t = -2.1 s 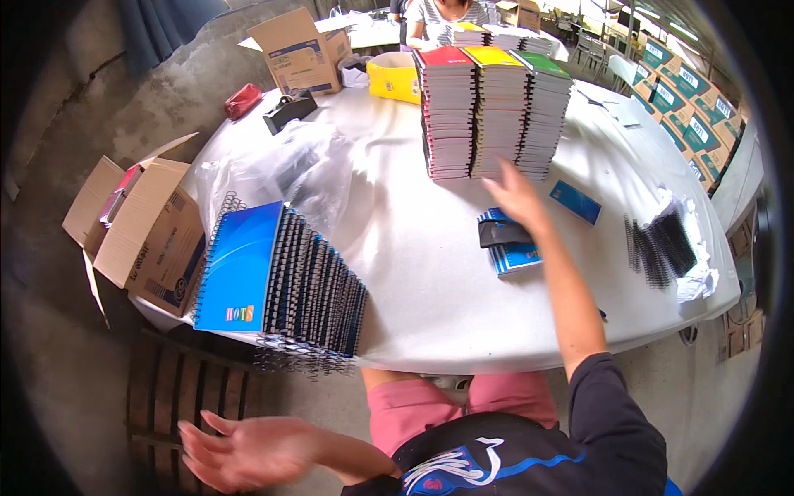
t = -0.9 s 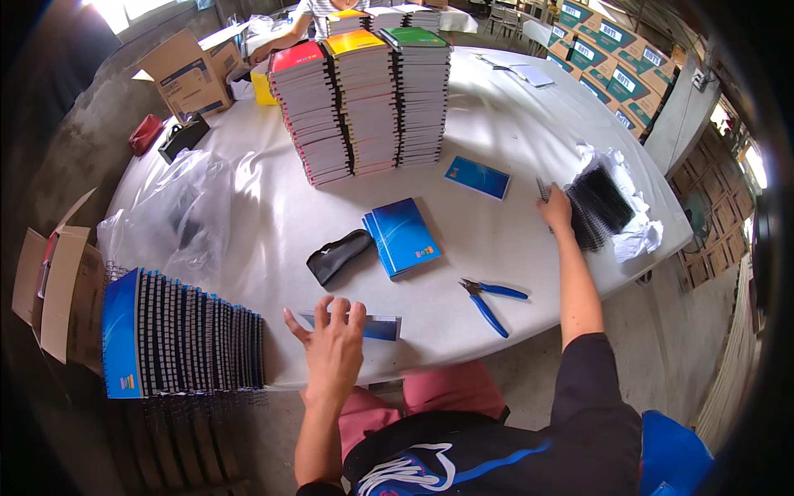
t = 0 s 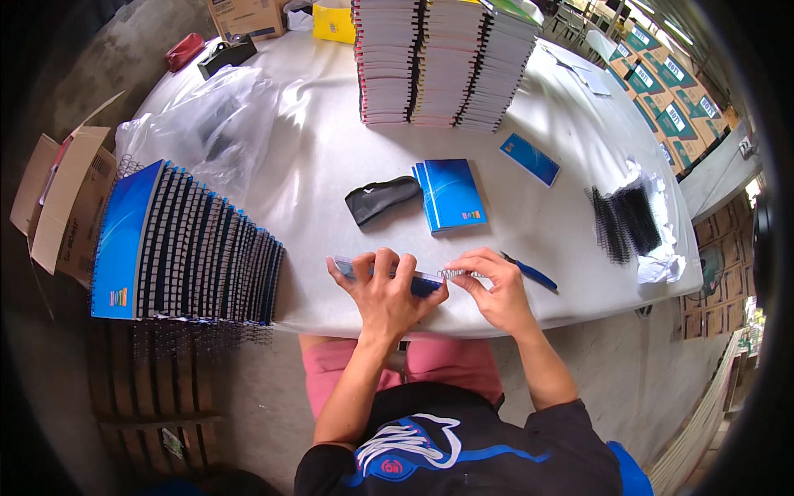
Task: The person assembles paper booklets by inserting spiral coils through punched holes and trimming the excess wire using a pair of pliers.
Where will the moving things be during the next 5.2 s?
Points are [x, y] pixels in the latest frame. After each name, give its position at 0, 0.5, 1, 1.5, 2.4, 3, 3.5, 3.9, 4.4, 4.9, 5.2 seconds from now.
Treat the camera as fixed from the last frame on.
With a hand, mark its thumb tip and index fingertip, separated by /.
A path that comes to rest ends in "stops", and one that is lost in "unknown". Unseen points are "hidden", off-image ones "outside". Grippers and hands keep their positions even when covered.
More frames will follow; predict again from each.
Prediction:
black rubber pad: [382, 198] [382, 198] [374, 202] [495, 256] [466, 283] [428, 249] [388, 274] [462, 193] stops
blue-handled pliers: [531, 273] [531, 273] [531, 273] [531, 273] [531, 273] [531, 273] [531, 273] [531, 273] [531, 267] [430, 293] [417, 294]
blue notebook: [391, 277] [392, 280] [394, 282] [396, 284] [394, 282] [400, 283] [405, 285] [408, 281] [408, 261] [410, 268] [408, 259]
black spiral coil: [464, 274] [460, 285] [479, 301] [481, 300] [465, 300] [436, 280] [419, 281] [421, 264] [407, 244] [410, 251] [406, 242]
left hand: [439, 282]/[409, 274] [439, 299]/[407, 263] [432, 295]/[396, 277] [435, 295]/[398, 275] [425, 291]/[383, 268] [415, 286]/[349, 249] [413, 286]/[349, 259] [375, 267]/[360, 249] [394, 265]/[366, 239] [390, 269]/[321, 237] [387, 265]/[313, 236]
right hand: [457, 277]/[452, 266] [455, 281]/[449, 262] [403, 213]/[390, 195] [488, 271]/[477, 260] [450, 290]/[432, 277] [426, 261]/[402, 251] [403, 266]/[379, 261] [491, 227]/[496, 185] [524, 285]/[532, 261] [431, 316]/[434, 278] [421, 315]/[421, 278]

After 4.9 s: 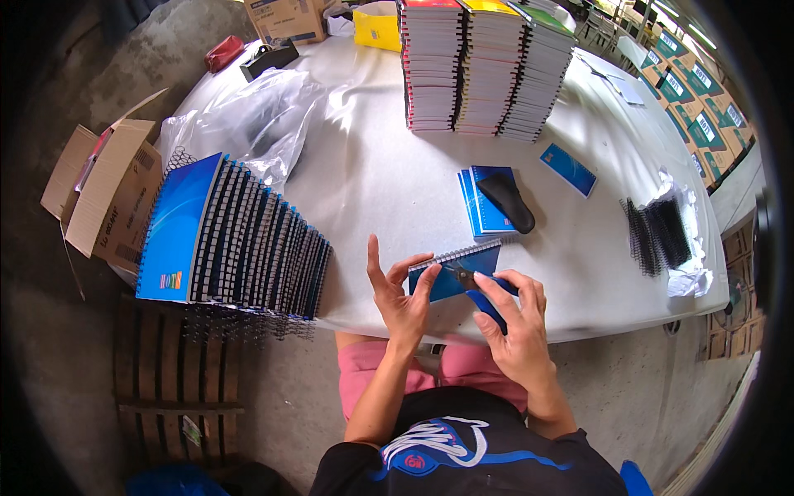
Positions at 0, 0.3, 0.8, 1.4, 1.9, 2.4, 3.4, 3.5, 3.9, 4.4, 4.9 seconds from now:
black rubber pad: [506, 201] [506, 201] [506, 201] [506, 201] hidden hidden [514, 202] [521, 193] [526, 199] stops
blue-handled pliers: [481, 289] [469, 290] [463, 308] [566, 279] stops
blue notebook: [454, 270] [452, 262] [451, 254] [450, 260] [233, 90] [176, 225] stops
blue notebook: [493, 202] [493, 202] [493, 202] [493, 202] hidden hidden [501, 196] [512, 187] [557, 136] [430, 281] [422, 296]
black spiral coil: [454, 254] [451, 246] [454, 249] [445, 238] [195, 73] [201, 227] stops
left hand: [435, 270]/[371, 236] [433, 267]/[363, 235] [425, 277]/[372, 240] [412, 270]/[347, 239] [142, 300]/[116, 276] [139, 333]/[133, 263] [499, 248]/[475, 210] [495, 245]/[474, 209] [492, 174]/[455, 126] [433, 286]/[440, 276] [471, 305]/[438, 295]
right hand: [474, 317]/[479, 280] [464, 315]/[467, 279] [467, 327]/[457, 296] [506, 283]/[519, 240] [249, 13]/outside [131, 228]/[82, 235] [502, 171]/[516, 165] [519, 154]/[526, 157] [582, 142]/[596, 150] [630, 221]/[643, 208] [644, 198]/[641, 179]

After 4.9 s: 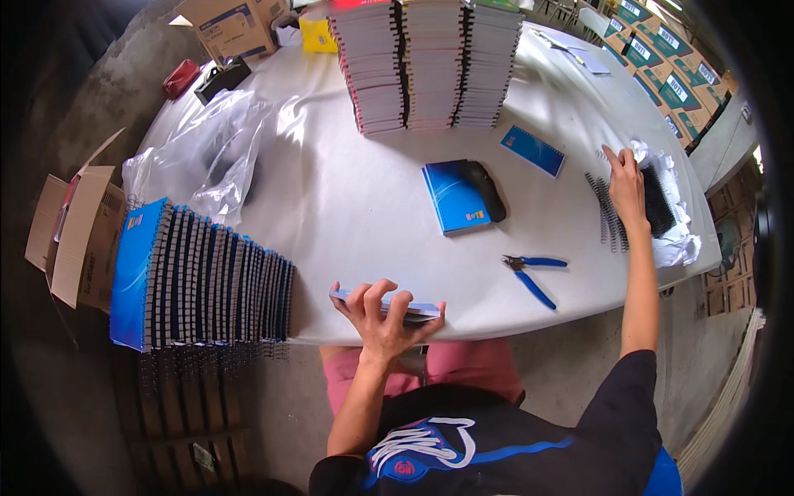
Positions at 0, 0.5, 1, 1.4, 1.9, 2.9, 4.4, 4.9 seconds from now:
black rubber pad: [485, 190] [485, 190] [485, 190] [477, 185] [465, 267] [449, 260] [460, 210] [460, 210]
blue-handled pliers: [530, 273] [530, 273] [530, 273] [530, 273] [530, 273] [530, 273] [530, 273] [439, 310]
blue notebook: [387, 305] [395, 291] [405, 280] [407, 282] [409, 284] [428, 304] [417, 283] [411, 262]
black spiral coil: hidden [469, 288] [468, 279] [487, 290] [485, 295] [477, 293] [430, 267] [420, 259]
left hand: [439, 307]/[402, 303] [438, 292]/[397, 282] [443, 285]/[412, 258] [438, 290]/[410, 269] [443, 294]/[406, 279] [441, 308]/[395, 286] [400, 278]/[364, 262] [403, 284]/[338, 262]
right hand: [614, 171]/[608, 151] [457, 295]/[450, 281] [450, 282]/[448, 267] [478, 218]/[482, 201] [489, 262]/[481, 248] [474, 265]/[455, 252] [513, 264]/[526, 227] [443, 319]/[445, 290]

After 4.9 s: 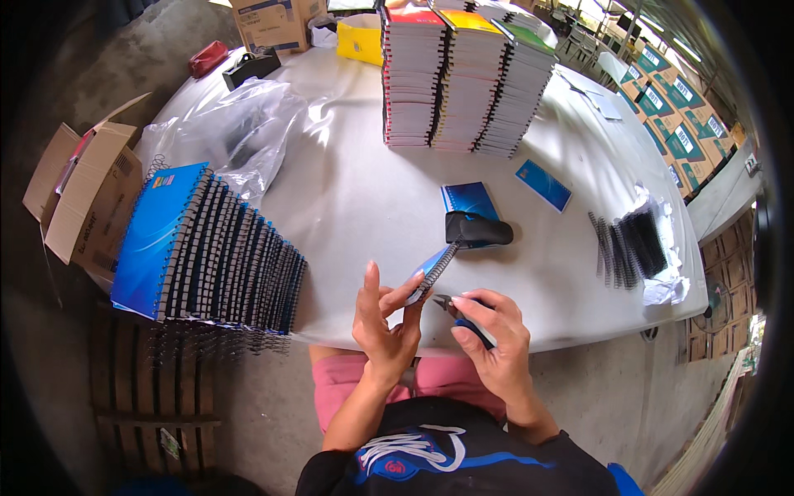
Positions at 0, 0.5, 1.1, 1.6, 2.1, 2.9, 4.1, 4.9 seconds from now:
blue-handled pliers: [462, 316] [444, 335] [557, 297] stops
blue notebook: [429, 272] [429, 273] [435, 291] [187, 227] [142, 246] [144, 238] stops
blue notebook: [470, 207] [470, 207] [470, 207] [470, 207] [470, 207] [471, 209] [433, 286] [421, 295]
black spiral coil: [437, 270] [439, 271] [440, 278] [152, 240] [123, 228] stops
left hand: [419, 292]/[365, 261] [416, 297]/[376, 267] [389, 318]/[377, 305] [106, 406]/[71, 373] [110, 297]/[112, 252] [457, 306]/[435, 255] [412, 284]/[412, 277] [460, 303]/[434, 298]
right hand: [457, 329]/[462, 301] [458, 322]/[437, 313] [477, 295]/[483, 259] [202, 92]/[213, 65] [169, 121]/[175, 146] [470, 206]/[484, 181] [591, 221]/[601, 209] [619, 224]/[611, 201]

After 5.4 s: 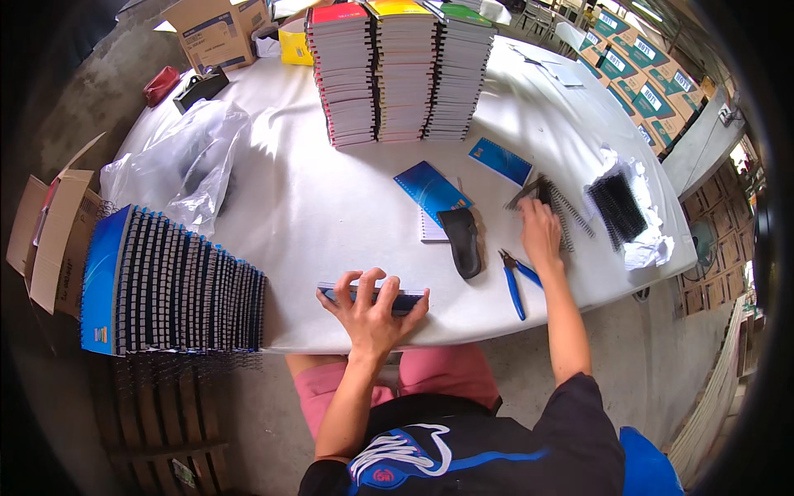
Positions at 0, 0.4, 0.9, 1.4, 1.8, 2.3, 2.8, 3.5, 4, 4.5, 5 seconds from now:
black rubber pad: [462, 241] [462, 241] [462, 241] [462, 241] [481, 225] [453, 289] [458, 288] [430, 206] [437, 196] stops
blue-handled pliers: [515, 277] [515, 277] [515, 277] [515, 277] [515, 277] [515, 277] [515, 277] [515, 277] [517, 281] [389, 305] [387, 340]
blue notebook: [372, 296] [375, 300] [378, 298] [382, 301] [390, 303] [395, 309] [403, 305] [405, 300] [397, 285] [381, 268] [382, 261]
black spiral coil: hidden [492, 265] [449, 299] [456, 316] [472, 312] [459, 312] [449, 309] [415, 291] [409, 269] [391, 258] [386, 253]
small bunch of black spiral coils: [550, 205] [567, 212] stops
left hand: [419, 292]/[396, 289] [420, 299]/[397, 295] [424, 299]/[396, 287] [415, 307]/[384, 292] [429, 313]/[390, 302] [429, 315]/[391, 303] [420, 314]/[365, 287] [379, 286]/[353, 279] [374, 288]/[317, 262] [363, 291]/[300, 268] [365, 296]/[307, 277]
right hand: [526, 213]/[524, 204] [473, 266]/[466, 254] [441, 297]/[431, 292] [448, 271]/[456, 256] [490, 247]/[488, 223] [462, 300]/[452, 292] [438, 284]/[415, 275] [454, 228]/[449, 199] [520, 292]/[528, 266] [403, 330]/[397, 291] [412, 330]/[383, 322]

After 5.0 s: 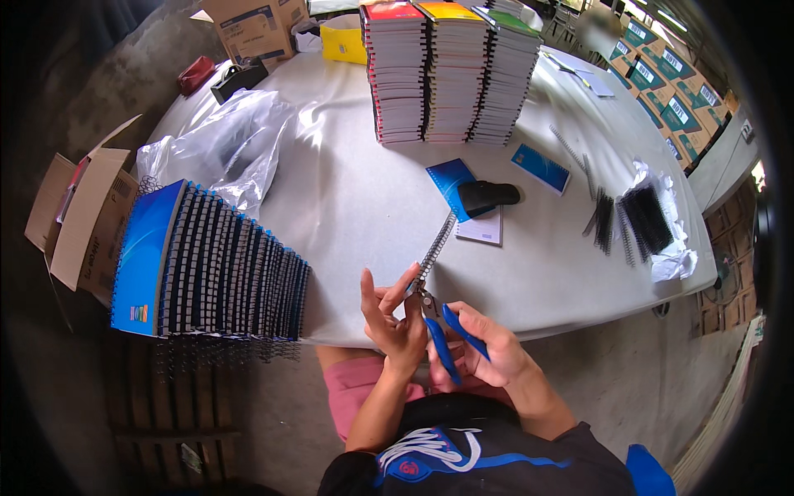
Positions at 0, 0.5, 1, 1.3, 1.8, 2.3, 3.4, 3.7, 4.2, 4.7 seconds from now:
blue-handled pliers: [444, 330] [549, 278] stops
blue notebook: [432, 255] [434, 264] [257, 72] [168, 138] [140, 259] stops
blue notebook: [460, 198] [460, 198] [460, 198] [460, 198] [460, 198] [457, 198] [440, 254] [411, 285] [409, 293] [413, 293]
black spiral coil: [435, 248] [432, 247] [211, 48] [184, 116] [164, 257] stops
black spiral coil: hidden hidden hidden hidden hidden hidden hidden hidden [613, 178] [482, 274]
left hand: [414, 288]/[362, 266] [400, 287]/[357, 261] [125, 358]/[91, 335] [140, 324]/[110, 295] [128, 407]/[96, 369] [482, 246]/[453, 197] [425, 251]/[434, 244] [406, 290]/[423, 269] [454, 289]/[427, 283] [459, 292]/[426, 284]
right hand: [462, 323]/[432, 315] [489, 279]/[504, 241] [292, 2]/[264, 5] [87, 162]/[92, 174] [326, 91]/[316, 72] [469, 194]/[469, 169] [534, 169]/[538, 147] [564, 162]/[572, 150] [611, 191]/[611, 168] [484, 282]/[474, 267]

